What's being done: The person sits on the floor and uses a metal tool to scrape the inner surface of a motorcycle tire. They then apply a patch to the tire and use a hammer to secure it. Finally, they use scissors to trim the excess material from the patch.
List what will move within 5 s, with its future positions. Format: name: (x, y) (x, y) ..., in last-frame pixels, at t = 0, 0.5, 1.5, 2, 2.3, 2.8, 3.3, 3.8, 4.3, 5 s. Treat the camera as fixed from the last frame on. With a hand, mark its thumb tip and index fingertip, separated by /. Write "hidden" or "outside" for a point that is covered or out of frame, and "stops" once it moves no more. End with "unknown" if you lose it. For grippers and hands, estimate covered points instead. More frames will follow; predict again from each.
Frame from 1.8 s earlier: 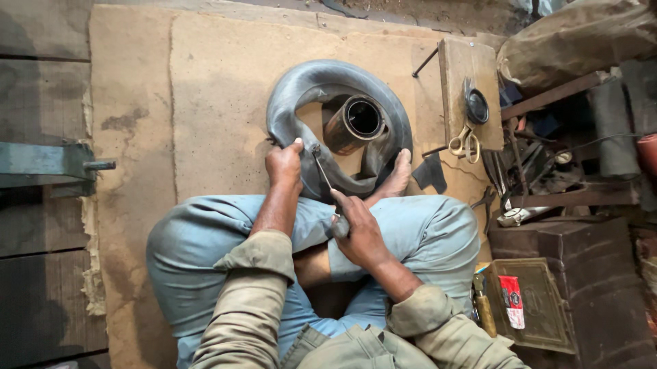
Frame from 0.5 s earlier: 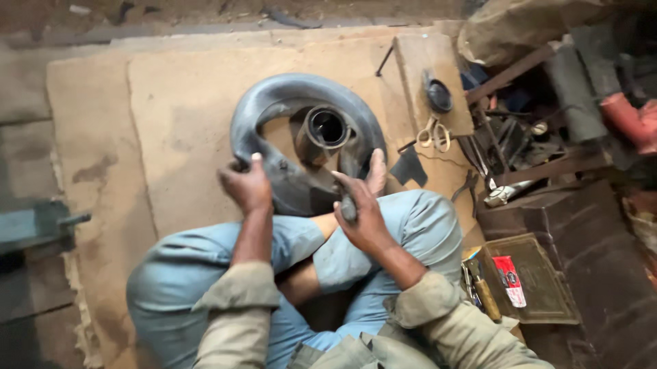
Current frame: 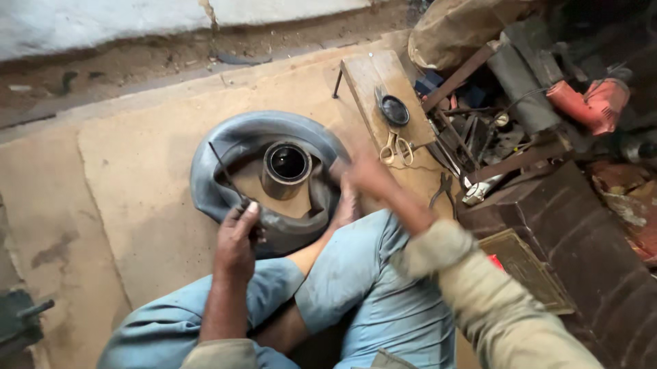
thin metal tool with dark handle: (238, 193) (234, 188) (198, 188) (197, 205) (202, 199) (224, 192) (357, 195) (340, 198) (337, 199) (346, 200)
tin can: (285, 171) (285, 171) (285, 171) (285, 171) (269, 166) (416, 103) (453, 161) (462, 117) (458, 125) (450, 125)
round tin lid: (394, 111) (384, 100) (275, 159) (276, 159) (277, 158) (462, 101) (470, 159) (474, 109) hidden hidden
left hand: (252, 206)/(258, 207) (243, 191)/(247, 200) (207, 192)/(212, 201) (207, 204)/(212, 208) (213, 200)/(210, 205) (234, 187)/(237, 191) (365, 203)/(363, 208) (350, 205)/(349, 209) (345, 201)/(342, 207) (351, 191)/(350, 193)
right hand: (338, 172)/(340, 138) (386, 126)/(382, 84) (280, 62)/(298, 20) (241, 142)/(259, 109) (260, 180)/(277, 125) (404, 126)/(474, 56) (435, 183)/(468, 144) (446, 128)/(483, 94) (461, 104)/(470, 104) (437, 123)/(463, 105)

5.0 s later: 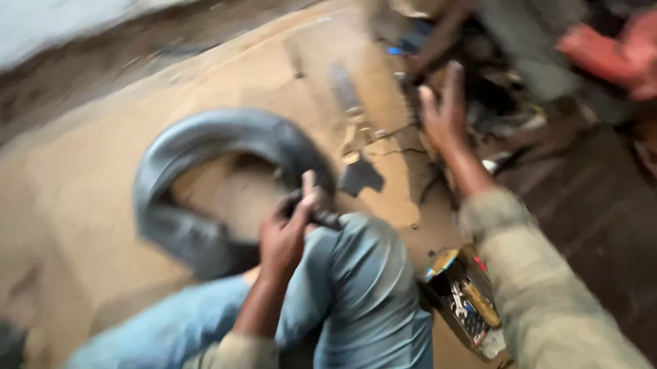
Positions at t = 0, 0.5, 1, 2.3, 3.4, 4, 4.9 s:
grey rubber inner tube: (232, 191) (232, 191) (240, 178) (234, 181) (244, 177) (228, 186) (235, 189)
thin metal tool with dark handle: (306, 208) (258, 227) (258, 213) (241, 213) (255, 227) (420, 156) (488, 307)
tin can: (451, 77) (435, 79) stops
wooden-handled tool: (479, 304) hidden hidden hidden hidden hidden (475, 290)
left hand: (308, 199)/(313, 198) (272, 239)/(284, 239) (193, 220)/(198, 228) (201, 213)/(203, 207) (201, 213)/(203, 207) (179, 227)/(182, 219) (476, 286)/(478, 265)
right hand: (424, 90)/(454, 62) (273, 255)/(252, 223) (266, 224)/(263, 207) (243, 219)/(249, 203) (252, 234)/(258, 221) (408, 170)/(411, 152) (495, 312)/(494, 301)

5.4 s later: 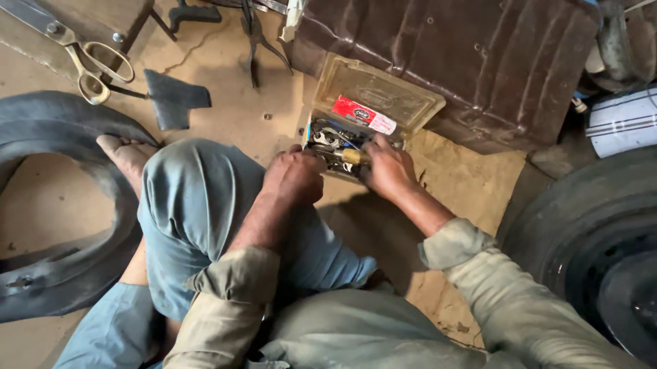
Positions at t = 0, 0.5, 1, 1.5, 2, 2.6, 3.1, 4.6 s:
brass-handled scissors: (68, 39) (68, 39) (68, 39) (68, 39) (17, 23) (6, 31) outside (69, 278)
rubber strip with white backing: hidden hidden (355, 133) (166, 176) (39, 268) outside (25, 300) (37, 321)
wooden-handled tool: (349, 156) (351, 165) (354, 177) hidden hidden hidden hidden hidden
left hand: (311, 176)/(313, 174) (307, 172)/(308, 172) (327, 127)/(329, 152) (147, 176)/(147, 144) (42, 274)/(26, 244) (8, 310)/(5, 309) (17, 298)/(24, 293) (6, 309)/(9, 303)
right hand: (365, 166)/(365, 149) (341, 150)/(350, 141) (371, 132)/(357, 131) (242, 208)/(240, 212) (80, 66)/(83, 40) (29, 60)/(80, 66) (42, 295)/(27, 279) (108, 326)/(97, 261)

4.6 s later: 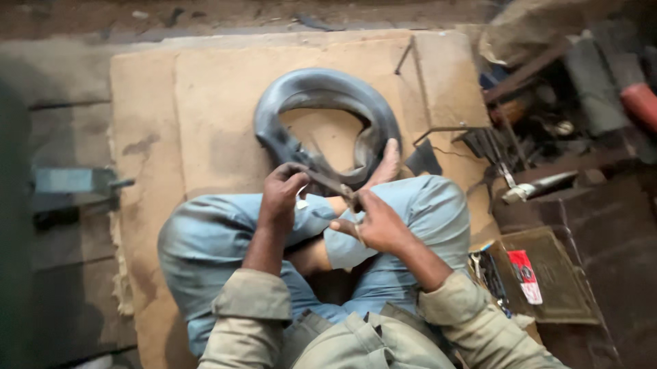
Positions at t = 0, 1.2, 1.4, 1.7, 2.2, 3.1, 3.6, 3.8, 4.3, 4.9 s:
brass-handled scissors: (344, 192) (336, 195) (334, 196) (330, 206) (309, 226) (327, 226) (327, 226) (327, 226) (319, 222) (318, 229)
rubber strip with white backing: (302, 191) (304, 194) (302, 197) (257, 203) (250, 221) (297, 205) (451, 187) (525, 234) (487, 267) (487, 267)
small black rubber piece: hidden hidden hidden hidden hidden (289, 195) (307, 167) hidden hidden hidden
left hand: (308, 174)/(309, 174) (309, 182)/(317, 179) (306, 181)/(314, 179) (247, 174)/(250, 175) (245, 197)/(247, 198) (288, 196)/(292, 190) (310, 170)/(305, 165) (289, 191)/(287, 189) (277, 205)/(279, 205) (285, 207)/(283, 203)
right hand: (332, 227)/(351, 199) (329, 228)/(358, 218) (330, 229)/(356, 219) (329, 238)/(354, 225) (338, 249)/(337, 229) (305, 201)/(301, 195) (472, 187)/(470, 181) (533, 225)/(542, 220) (312, 204)/(311, 197) (312, 217)/(308, 212)

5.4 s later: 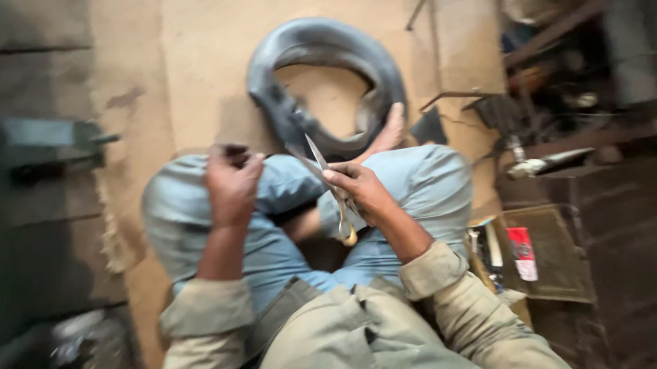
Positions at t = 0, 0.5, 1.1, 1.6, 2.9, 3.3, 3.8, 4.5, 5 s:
brass-handled scissors: (334, 188) (479, 45) (470, 78) stops
small black rubber piece: (249, 156) (281, 96) (301, 110) (299, 112) (308, 103) (302, 97) (301, 108) (302, 108) (317, 115)
left hand: (259, 154)/(245, 149) (282, 99)/(272, 91) (292, 107)/(281, 100) (294, 113)/(288, 103) (293, 102)/(290, 106) (284, 98)/(283, 102) (279, 101)/(279, 106) (289, 106)/(297, 109) (286, 113)/(287, 103)
right hand: (329, 176)/(325, 174) (462, 66)/(470, 57) (309, 110)/(308, 103) (305, 116)/(302, 109) (318, 102)/(322, 103) (319, 101)/(323, 99) (321, 107)/(325, 104) (310, 112)/(315, 109) (325, 117)/(330, 116)

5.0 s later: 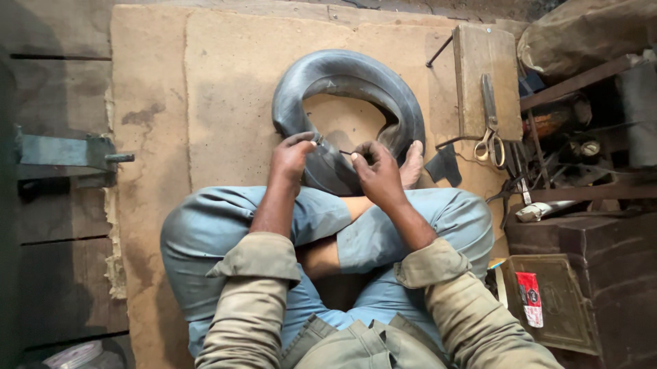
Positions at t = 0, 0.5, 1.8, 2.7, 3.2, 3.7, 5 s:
small black rubber piece: (346, 153) (342, 155) (331, 153) (328, 156) (329, 155) (331, 153) (333, 151)
left hand: (311, 146)/(311, 135) (316, 149)/(318, 133) (322, 150)/(323, 134) (322, 145)/(319, 140) (319, 149)/(320, 140) (320, 145)/(321, 139) (324, 149)/(323, 139)
right hand: (355, 156)/(358, 154) (351, 157)/(351, 158) (338, 156)/(338, 157) (332, 161)/(334, 163) (336, 161)/(338, 165) (338, 158)/(338, 160) (339, 156)/(337, 160)

